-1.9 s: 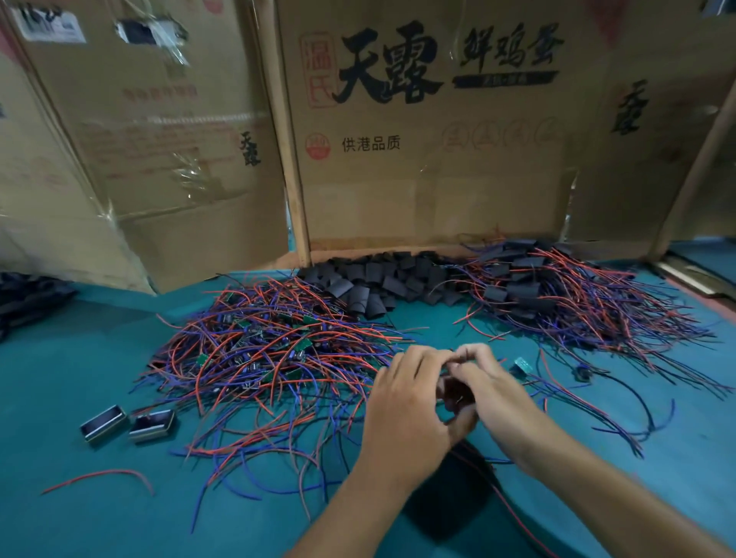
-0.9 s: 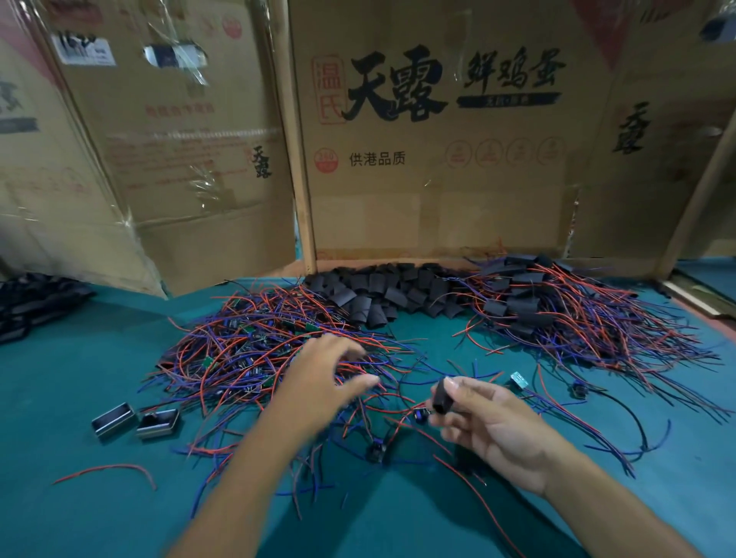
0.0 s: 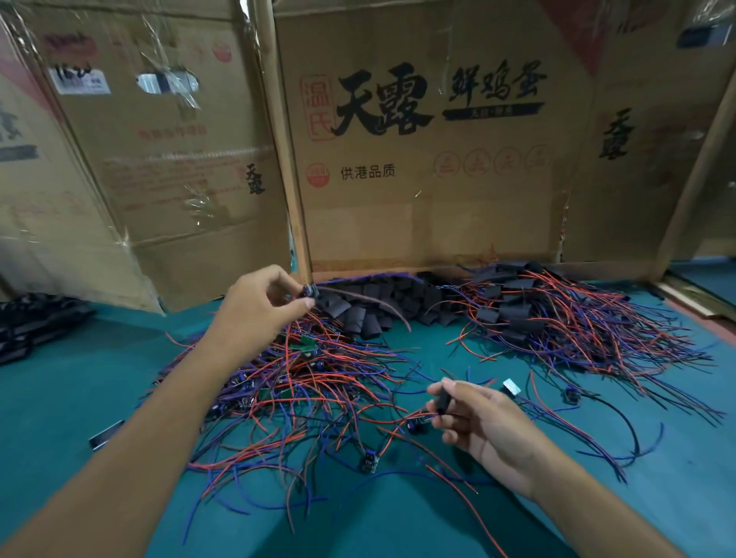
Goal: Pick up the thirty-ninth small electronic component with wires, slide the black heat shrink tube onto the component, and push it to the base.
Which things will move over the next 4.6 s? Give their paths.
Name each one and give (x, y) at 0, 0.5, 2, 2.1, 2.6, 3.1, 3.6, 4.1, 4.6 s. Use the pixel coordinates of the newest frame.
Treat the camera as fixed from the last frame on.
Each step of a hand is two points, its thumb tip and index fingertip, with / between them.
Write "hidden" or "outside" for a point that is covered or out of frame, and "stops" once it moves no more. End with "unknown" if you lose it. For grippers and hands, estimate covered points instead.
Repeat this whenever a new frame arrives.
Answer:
black heat shrink tube: (444, 398) (457, 389) (425, 404) (426, 405) (415, 433) (416, 427) (432, 391) stops
small circuit board with wires: (308, 292) (304, 338) (308, 326) (309, 327) (330, 333) (373, 363) (397, 371) (409, 383) (417, 392)
left hand: (311, 302)/(298, 300) (316, 331)/(312, 343) (321, 329)/(318, 334) (321, 330)/(318, 337) (342, 334)/(342, 340) (378, 361)/(393, 361) (393, 369)/(391, 372) (411, 383)/(398, 390) (417, 389)/(403, 397)
right hand: (443, 385)/(425, 394) (440, 402)/(443, 388) (441, 392)/(400, 404) (440, 390)/(400, 405) (415, 414)/(390, 443) (423, 425)/(407, 421) (428, 409)/(429, 380) (429, 404)/(429, 381) (425, 409)/(424, 383)

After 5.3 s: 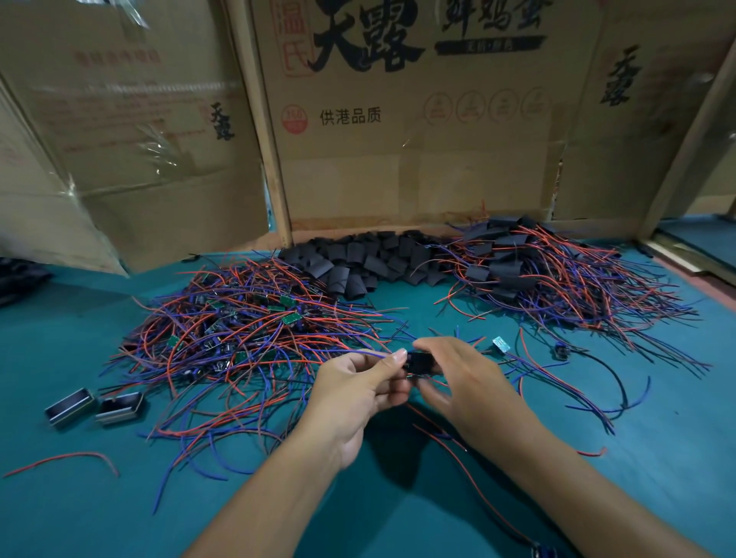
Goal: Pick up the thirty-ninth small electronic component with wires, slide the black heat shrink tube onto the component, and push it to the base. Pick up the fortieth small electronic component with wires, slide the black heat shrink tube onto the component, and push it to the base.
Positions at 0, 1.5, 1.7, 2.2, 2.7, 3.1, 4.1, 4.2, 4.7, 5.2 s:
black heat shrink tube: (420, 362) (430, 378) (428, 381) (476, 268) (499, 233) (515, 211) stops
small circuit board with wires: (408, 362) (412, 373) (414, 374) (469, 267) hidden hidden hidden hidden hidden hidden
small circuit board with wires: hidden hidden hidden hidden hidden hidden hidden hidden (313, 246) (298, 286)
left hand: (407, 355)/(397, 364) (418, 367)/(408, 371) (413, 373)/(406, 379) (394, 353)/(386, 360) (381, 353)/(375, 363) (367, 354)/(361, 357) (296, 318)/(281, 304) (301, 320)/(286, 308) (317, 245)/(326, 263) (294, 289)/(316, 293)
right hand: (419, 384)/(414, 348) (416, 390)/(407, 343) (413, 388)/(403, 346) (467, 274)/(468, 271) (476, 217)/(505, 178) (328, 268)/(356, 283) (426, 349)/(435, 343) (424, 350)/(433, 342) (430, 354)/(436, 322) (420, 367)/(421, 341)

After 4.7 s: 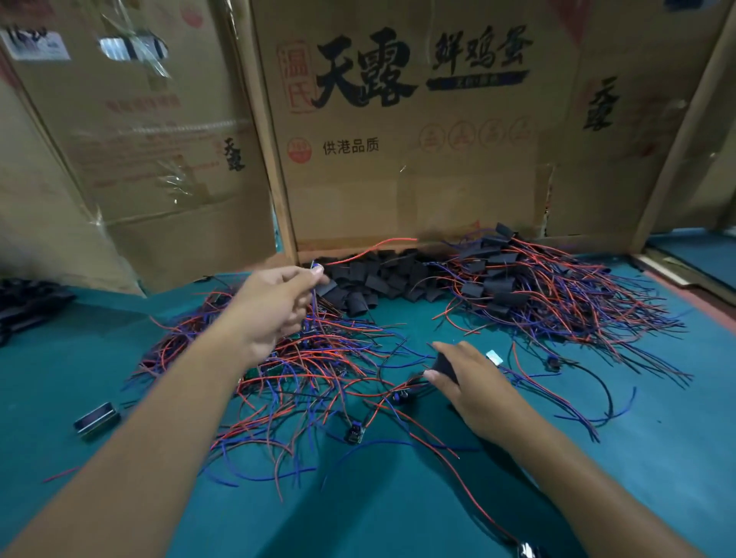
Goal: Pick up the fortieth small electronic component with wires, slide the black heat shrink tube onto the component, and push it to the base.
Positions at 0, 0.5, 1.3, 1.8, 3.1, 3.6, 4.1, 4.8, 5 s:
black heat shrink tube: (444, 367) (433, 370) (414, 379) (416, 377) (418, 367) (422, 365) (426, 362) (416, 370) (414, 373)
small circuit board with wires: (316, 270) (303, 307) (304, 303) (311, 306) (400, 350) (398, 354) (397, 354) (400, 366) (402, 372)
left hand: (319, 269)/(328, 285) (299, 310)/(319, 313) (301, 306)/(312, 326) (305, 305)/(328, 313) (396, 348)/(406, 350) (386, 352)/(393, 348) (386, 355)/(386, 348) (401, 370)/(399, 364) (402, 374)/(397, 367)
right hand: (426, 367)/(432, 337) (415, 380)/(416, 355) (393, 387)/(412, 392) (394, 390)/(403, 376) (402, 378)/(400, 354) (407, 374)/(409, 343) (409, 374)/(408, 337) (404, 378)/(398, 341) (406, 388)/(397, 342)

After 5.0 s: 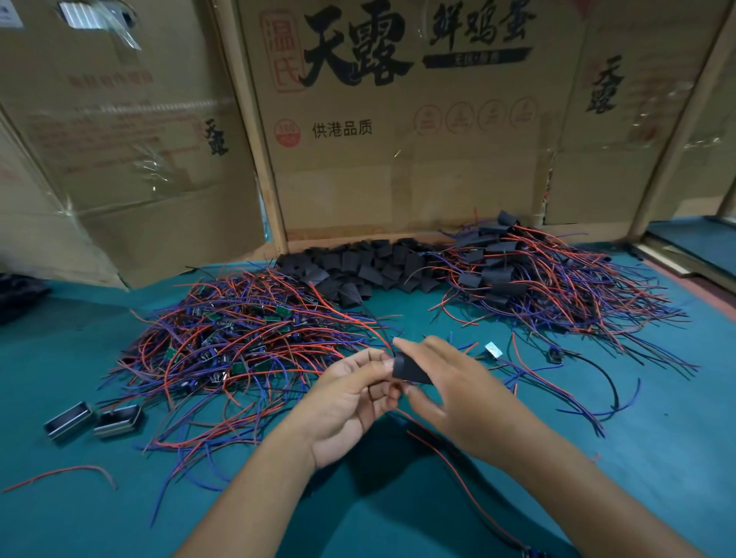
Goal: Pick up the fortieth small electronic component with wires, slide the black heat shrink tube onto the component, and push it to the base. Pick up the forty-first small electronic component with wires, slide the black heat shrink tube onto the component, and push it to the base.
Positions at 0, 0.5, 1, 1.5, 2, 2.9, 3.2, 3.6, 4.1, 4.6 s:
black heat shrink tube: (411, 367) (407, 377) (474, 252) hidden hidden hidden hidden hidden hidden hidden
small circuit board with wires: (398, 366) (399, 374) (468, 250) hidden hidden hidden hidden hidden hidden hidden
black heat shrink tube: hidden hidden hidden hidden hidden (432, 362) (434, 360) (455, 351) (423, 361) (395, 372)
small circuit board with wires: hidden hidden hidden hidden hidden hidden (286, 296) (297, 304) (278, 297) (267, 288)
left hand: (398, 368)/(392, 361) (408, 383)/(398, 374) (368, 342)/(366, 354) (403, 373)/(400, 372) (391, 365)/(385, 369) (274, 312)/(285, 307) (283, 298)/(284, 287) (280, 308)/(293, 298) (280, 304)/(268, 289) (270, 294)/(257, 277)
right hand: (402, 383)/(392, 335) (413, 383)/(394, 345) (476, 256)/(475, 257) (384, 254)/(394, 261) (363, 269)/(369, 275) (428, 335)/(409, 346) (430, 332)/(411, 345) (456, 318)/(434, 338) (408, 364)/(402, 346) (380, 389)/(377, 363)

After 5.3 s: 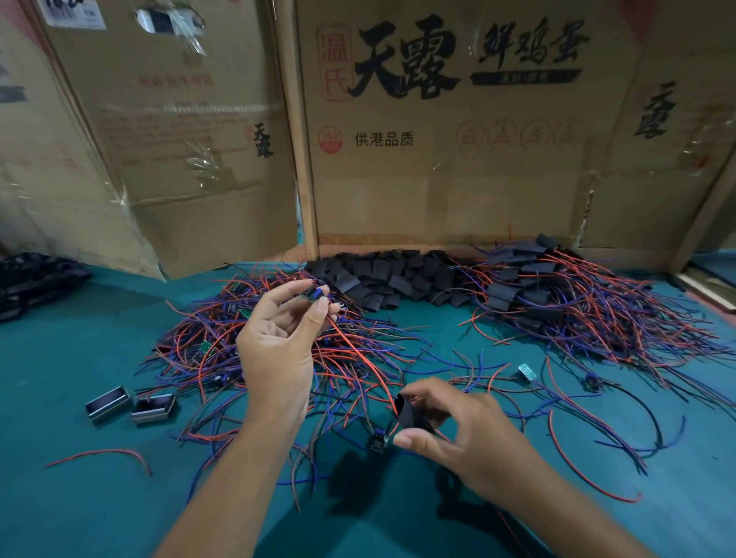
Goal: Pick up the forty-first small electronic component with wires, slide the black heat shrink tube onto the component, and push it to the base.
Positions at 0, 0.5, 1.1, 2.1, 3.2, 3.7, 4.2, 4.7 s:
black heat shrink tube: (412, 416) (442, 381) (477, 352) (477, 357) (458, 370) (550, 203) hidden hidden
small circuit board with wires: (319, 296) (401, 322) (464, 341) (464, 348) (448, 364) (545, 203) hidden hidden
left hand: (322, 301)/(310, 284) (381, 324)/(397, 312) (431, 352)/(456, 333) (445, 361)/(467, 342) (445, 357)/(466, 355) (455, 403)/(453, 388) (436, 391)/(424, 396) (423, 380)/(420, 386)
right hand: (395, 442)/(400, 393) (420, 391)/(435, 370) (454, 364)/(464, 340) (456, 365)/(463, 337) (459, 397)/(456, 361) (552, 203)/(557, 209) (405, 279)/(409, 268) (407, 297)/(404, 280)

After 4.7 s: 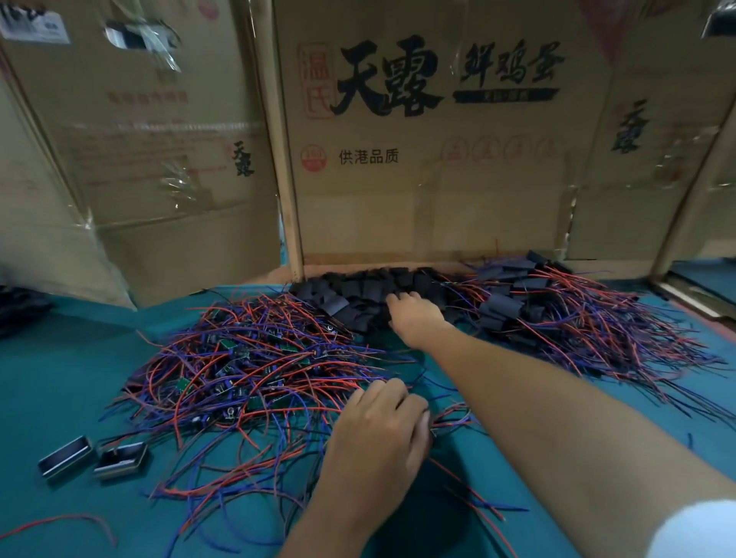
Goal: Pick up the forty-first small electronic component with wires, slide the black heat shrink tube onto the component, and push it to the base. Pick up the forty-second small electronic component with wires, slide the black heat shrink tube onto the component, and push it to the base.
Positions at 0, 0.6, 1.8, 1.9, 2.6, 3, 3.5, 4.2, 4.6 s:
black heat shrink tube: hidden hidden (455, 392) (450, 399) (469, 376) (440, 408) (418, 430) (400, 444) (395, 444)
small circuit board with wires: hidden hidden hidden hidden (350, 346) (283, 328) (285, 328) (281, 331) (288, 333)
left hand: (425, 412)/(421, 418) (404, 396)/(399, 389) (316, 350)/(310, 345) (322, 348)/(307, 346) (357, 347)/(358, 327) (300, 329)/(284, 309) (300, 330)/(285, 310) (296, 331)/(280, 312) (310, 330)/(292, 314)
right hand: (398, 317)/(394, 300) (386, 315)/(385, 313) (460, 382)/(440, 386) (455, 388)/(436, 394) (477, 363)/(456, 370) (432, 428)/(428, 399) (411, 455)/(402, 412) (406, 464)/(382, 423) (392, 470)/(384, 429)

